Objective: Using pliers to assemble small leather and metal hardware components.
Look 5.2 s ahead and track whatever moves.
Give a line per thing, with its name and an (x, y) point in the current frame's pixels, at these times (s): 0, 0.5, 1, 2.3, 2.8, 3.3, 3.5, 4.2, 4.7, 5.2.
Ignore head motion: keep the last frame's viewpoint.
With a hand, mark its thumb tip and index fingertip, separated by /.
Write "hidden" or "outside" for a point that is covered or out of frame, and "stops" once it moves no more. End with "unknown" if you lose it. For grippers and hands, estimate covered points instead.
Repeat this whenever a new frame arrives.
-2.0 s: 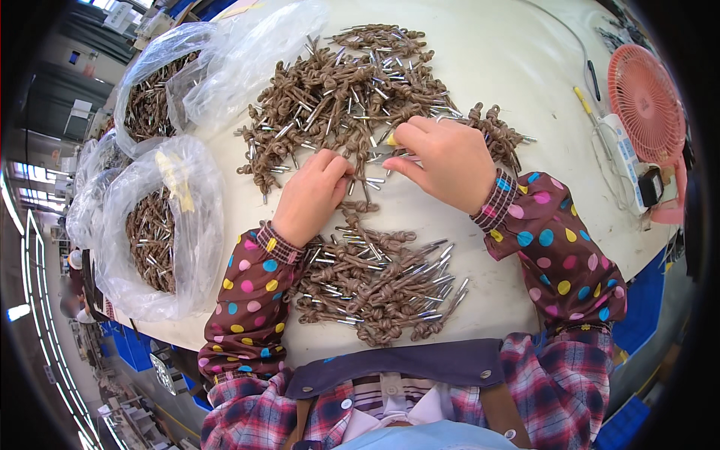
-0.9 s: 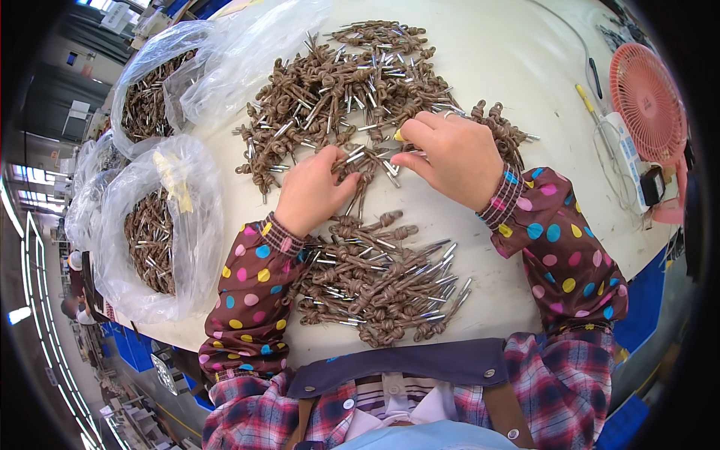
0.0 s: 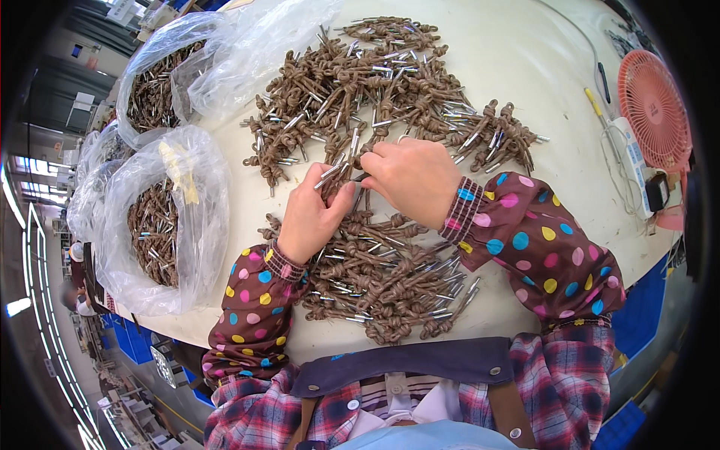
yellow-handled snips: (362, 175) (360, 168) (376, 160) (358, 168) (361, 170) (360, 174) (356, 178) (378, 154) (342, 170) (345, 182)
bunch of knotted brown cords: (340, 172) (329, 168) (322, 172) (311, 179) (313, 179) (314, 179) (315, 179) (335, 171) (305, 190) (299, 208)
left hand: (350, 185)/(335, 180) (337, 180)/(337, 170) (336, 177)/(333, 172) (326, 175)/(324, 178) (329, 179)/(324, 180) (330, 180)/(323, 180) (332, 180)/(324, 180) (353, 179)/(328, 171) (330, 189)/(309, 190) (322, 206)/(303, 208)
right hand: (367, 184)/(377, 167) (368, 183)/(381, 168) (383, 171)/(393, 158) (373, 188)/(382, 174) (372, 193)/(378, 176) (373, 191)/(382, 177) (368, 190)/(376, 179) (385, 169)/(394, 151) (352, 180)/(360, 162) (352, 201)/(362, 182)

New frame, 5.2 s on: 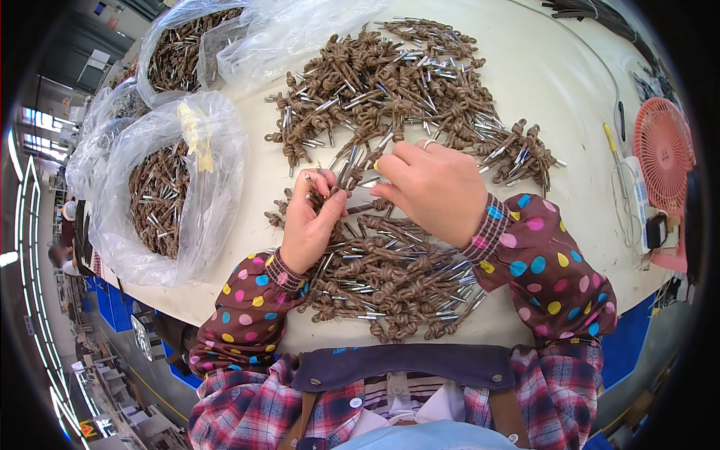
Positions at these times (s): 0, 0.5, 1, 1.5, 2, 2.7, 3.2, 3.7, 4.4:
yellow-handled snips: (375, 173) (365, 167) (358, 171) (355, 169) (359, 167) (402, 156) (392, 164) (390, 169) (424, 129)
bunch of knotted brown cords: (321, 192) (311, 180) (308, 180) (305, 180) (306, 177) (364, 175) (363, 181) (369, 182) (377, 179)
left hand: (344, 194)/(324, 193) (328, 177)/(313, 181) (326, 178)/(311, 181) (323, 172)/(308, 176) (320, 170)/(305, 174) (379, 190)/(365, 163) (369, 188)/(358, 176) (371, 189)/(364, 178) (387, 185)/(374, 163)
right hand: (378, 193)/(393, 176) (367, 183)/(380, 165) (362, 186)/(377, 169) (354, 182)/(373, 168) (356, 180)/(376, 168) (406, 172)/(420, 155) (401, 180)/(413, 164) (401, 180)/(412, 170) (425, 146)/(440, 133)

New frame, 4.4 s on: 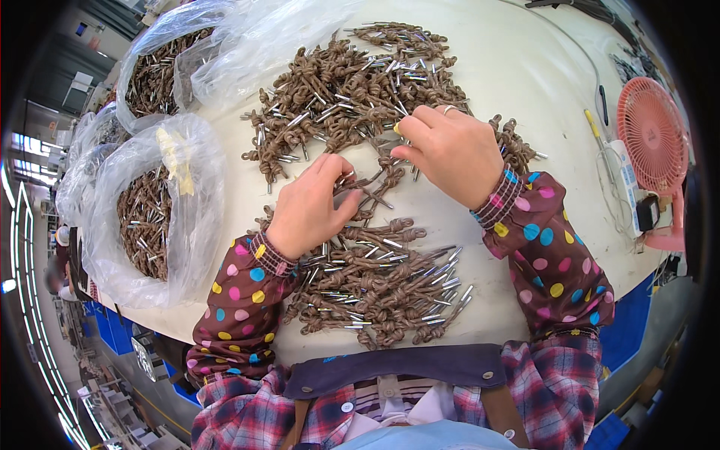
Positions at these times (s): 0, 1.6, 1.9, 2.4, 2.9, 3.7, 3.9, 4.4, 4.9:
yellow-handled snips: (394, 135) (404, 167) (424, 172) (396, 122) (436, 112) (389, 147) (377, 151) (420, 130) (411, 169)
small bundle of metal-tipped cords: hidden hidden hidden hidden hidden (347, 152) (345, 153) (357, 172) (366, 189)
left hand: (363, 194)/(348, 174) (362, 203)/(368, 190) (354, 202)/(362, 194) (341, 210)/(357, 205) (338, 171)/(344, 145) (335, 163)/(328, 157) (335, 164)/(327, 159) (341, 192)/(336, 165) (348, 196)/(347, 186)
right hand: (397, 152)/(410, 137) (410, 185)/(420, 166) (430, 189)/(441, 173) (389, 161)/(398, 112) (433, 132)/(441, 110) (386, 160)/(405, 145) (375, 162)/(395, 151) (412, 143)/(435, 134) (415, 189)/(426, 170)

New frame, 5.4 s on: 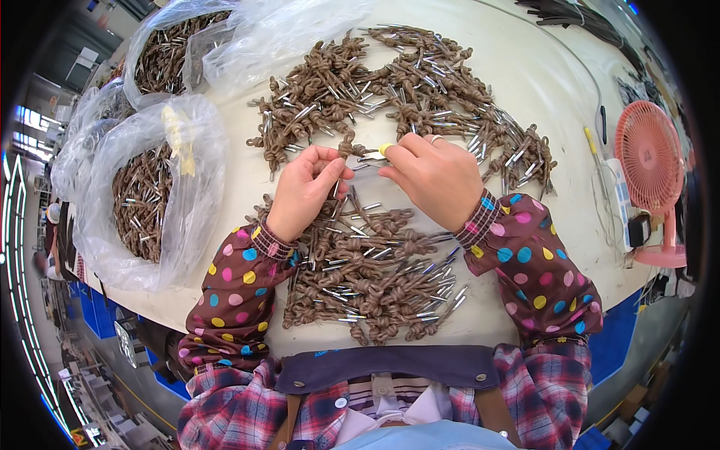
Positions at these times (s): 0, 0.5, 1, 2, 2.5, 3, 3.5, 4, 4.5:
yellow-handled snips: (380, 155) (381, 156) (409, 148) (384, 150) (410, 154) (401, 165) (378, 153) (379, 144) (395, 113)
small bundle of metal-tipped cords: (345, 150) (335, 148) (344, 153) (321, 143) (342, 182) (324, 159) (316, 157) (309, 154) (337, 186)
left hand: (340, 160)/(340, 158) (333, 153)/(335, 153) (354, 165)/(337, 155) (337, 155)/(323, 141) (364, 196)/(363, 193) (350, 161)/(351, 164) (337, 155)/(342, 166) (327, 151)/(332, 157) (357, 190)/(347, 179)
right hand: (386, 174)/(400, 164) (389, 168)/(402, 160) (411, 164)/(420, 149) (385, 161)/(398, 149) (409, 169)/(419, 152) (401, 180)/(416, 166) (377, 169)/(391, 156) (380, 159)/(393, 147) (391, 134)/(402, 109)

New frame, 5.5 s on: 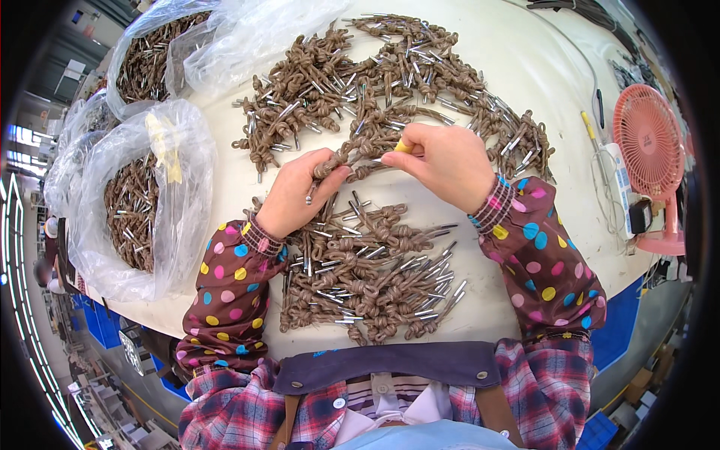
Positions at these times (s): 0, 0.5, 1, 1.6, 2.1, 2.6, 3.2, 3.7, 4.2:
yellow-handled snips: (399, 151) (394, 157) (413, 137) (412, 112) (407, 181) (414, 169) (416, 155) (420, 151) (440, 125)
small bundle of metal-tipped cords: (324, 171) (328, 184) (327, 201) hidden hidden hidden hidden hidden hidden
knotted brown cord with metal tips: hidden hidden hidden (408, 164) (384, 178) (389, 172) hidden hidden hidden
left hand: (347, 175)/(336, 169) (329, 189)/(346, 172) (323, 202)/(348, 188) (383, 187)/(388, 172) (366, 212)/(376, 202) (368, 200)/(379, 187) (376, 189)/(381, 176) (382, 173)/(390, 161) (400, 156)/(409, 136)
right hand: (386, 160)/(412, 155) (397, 176)/(412, 158) (411, 159)/(432, 141) (408, 126)/(420, 106) (416, 201)/(426, 187) (423, 184)/(433, 174) (426, 173)/(439, 165) (439, 162)/(441, 159) (448, 141)/(459, 131)

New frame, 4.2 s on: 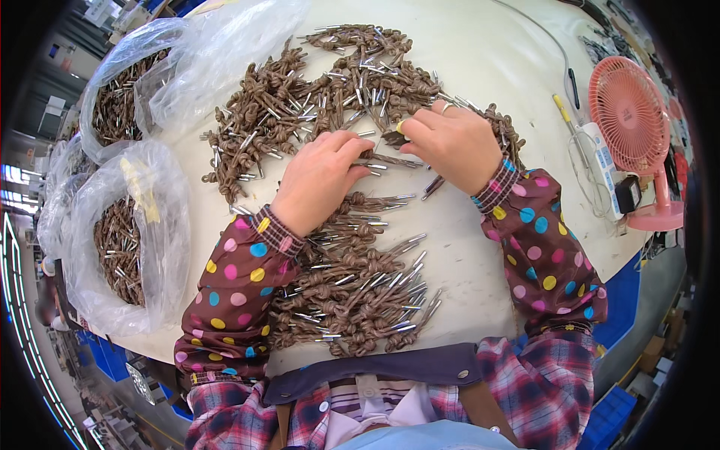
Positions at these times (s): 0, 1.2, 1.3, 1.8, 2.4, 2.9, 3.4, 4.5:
yellow-handled snips: (397, 133) (392, 138) (405, 127) (362, 141) (348, 158) (345, 155) (327, 154) (382, 144)
knotted brown cord with metal tips: hidden (333, 146) (327, 139) (327, 183) (315, 173) (308, 166) (293, 164) (357, 154)
left hand: (362, 170)/(368, 149) (321, 157)/(318, 139) (313, 154)/(308, 138) (305, 190)/(310, 180) (288, 171)/(294, 164) (281, 169)/(289, 162) (266, 163)/(279, 156) (312, 178)/(316, 143)
right hand: (408, 148)/(418, 137) (404, 152)/(403, 134) (410, 142)/(413, 124) (366, 160)/(381, 138) (348, 175)/(361, 153) (334, 173)/(357, 156) (321, 172)/(345, 153) (385, 164)/(386, 143)

